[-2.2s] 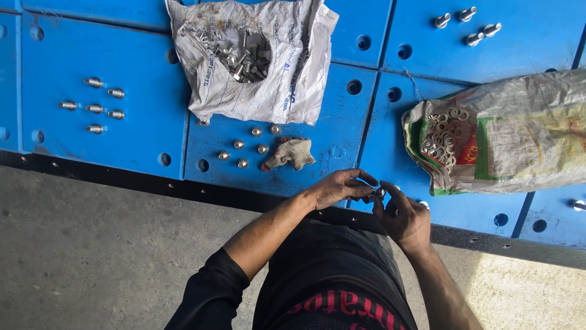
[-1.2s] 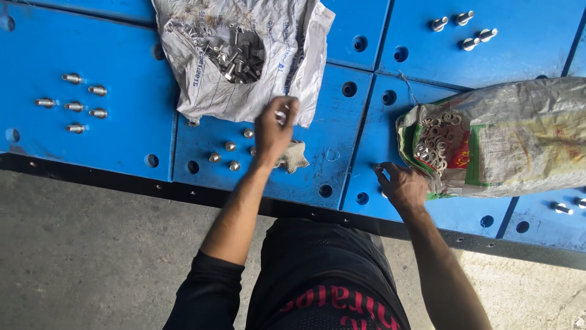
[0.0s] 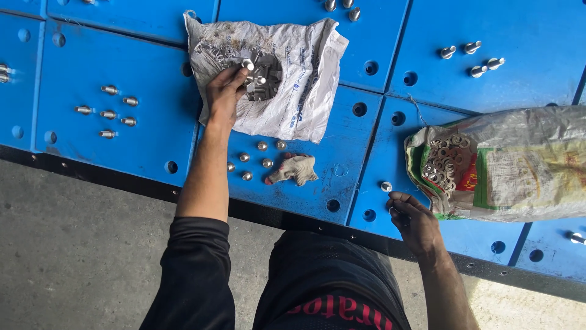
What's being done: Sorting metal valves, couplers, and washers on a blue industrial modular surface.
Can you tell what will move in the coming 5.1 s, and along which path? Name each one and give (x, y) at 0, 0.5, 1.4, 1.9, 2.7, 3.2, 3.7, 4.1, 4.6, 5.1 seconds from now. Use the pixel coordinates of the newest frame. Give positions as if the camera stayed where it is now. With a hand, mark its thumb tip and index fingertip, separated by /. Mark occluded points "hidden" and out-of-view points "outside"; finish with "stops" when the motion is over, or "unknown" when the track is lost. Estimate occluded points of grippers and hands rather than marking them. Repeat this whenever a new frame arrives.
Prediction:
steel bolt: (247, 65) (314, 122) (366, 196) (379, 202) (452, 224) (454, 218) stops
steel bolt: hidden hidden hidden hidden (358, 203) (354, 194) (419, 217) (423, 223) (434, 226) (414, 193)
steel bolt: hidden hidden hidden hidden hidden hidden (382, 213) (385, 217) (392, 218) (362, 207)
metal washer: (390, 203) (367, 195) (385, 202) (385, 203) (451, 223) (457, 224) hidden hidden hidden hidden
metal washer: hidden hidden hidden hidden hidden hidden (441, 228) (432, 223) (439, 228) (424, 211)
left hand: (245, 73)/(242, 65) (311, 126)/(316, 133) (362, 203)/(363, 195) (372, 208)/(373, 198) (377, 209)/(368, 204) (354, 198)/(348, 191) (418, 225)/(414, 214) (418, 234)/(416, 219) (427, 235)/(424, 221) (377, 215)/(379, 203)
right hand: (398, 201)/(392, 198) (383, 189)/(372, 191) (385, 200)/(388, 208) (386, 212)/(395, 201) (451, 228)/(457, 222) (486, 231)/(475, 233) (448, 222)/(436, 231) (439, 215)/(440, 229) (452, 225)/(448, 220) (410, 194)/(417, 186)

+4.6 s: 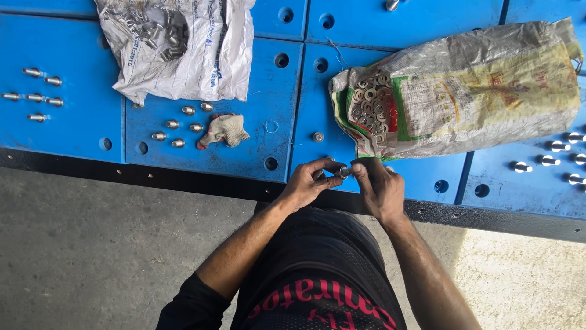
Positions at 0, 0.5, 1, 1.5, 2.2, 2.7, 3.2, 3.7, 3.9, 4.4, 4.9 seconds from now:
steel bolt: (343, 171) (342, 148) (336, 151) stops
steel bolt: (318, 174) (300, 171) (296, 164) (324, 152) (330, 160) (328, 165) (332, 172) stops
metal washer: (345, 171) (338, 160) (333, 150) hidden hidden hidden hidden hidden hidden hidden hidden
metal washer: hidden hidden hidden (340, 154) (333, 159) (330, 165) (332, 172) (337, 173) hidden hidden hidden
left hand: (341, 182)/(342, 171) (309, 174)/(311, 163) (305, 153)/(315, 159) (329, 160)/(324, 144) (328, 170)/(325, 156) (323, 169)/(326, 159) (317, 171)/(318, 161) (299, 166)/(301, 166) (306, 166)/(307, 167) (289, 151)/(291, 150) (358, 95)/(345, 79)
right hand: (354, 166)/(358, 164) (338, 151)/(346, 143) (369, 143)/(364, 140) (345, 153)/(343, 154) (342, 155)/(341, 166) (326, 175)/(328, 154) (333, 179)/(337, 172) (345, 160)/(350, 159) (380, 109)/(377, 114) (384, 106)/(395, 95) (426, 103)/(443, 89)

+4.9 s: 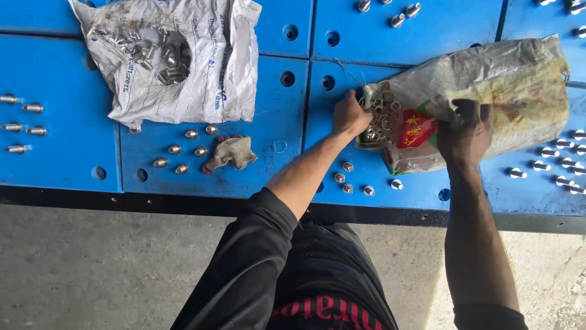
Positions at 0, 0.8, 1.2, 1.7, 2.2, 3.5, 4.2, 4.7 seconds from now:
printed woven sack of washers: (462, 108) (430, 100) (441, 100) (440, 97) (437, 102) stops
dirty white and red work glove: (232, 153) (232, 153) (232, 153) (232, 153) (245, 140) (265, 158) (256, 185) (277, 140)
left hand: (368, 108)/(354, 90) (346, 103)/(341, 89) (380, 84)/(374, 68) (346, 68)/(337, 56) (236, 120)/(226, 116) (213, 154)/(216, 146) (227, 179)/(224, 176) (231, 167)/(225, 162)
right hand: (439, 119)/(456, 105) (473, 101)/(481, 95) (490, 88)/(495, 77) (385, 112)/(395, 80) (374, 92)/(386, 77) (277, 159)/(278, 159) (246, 185)/(256, 181) (268, 154)/(266, 163)

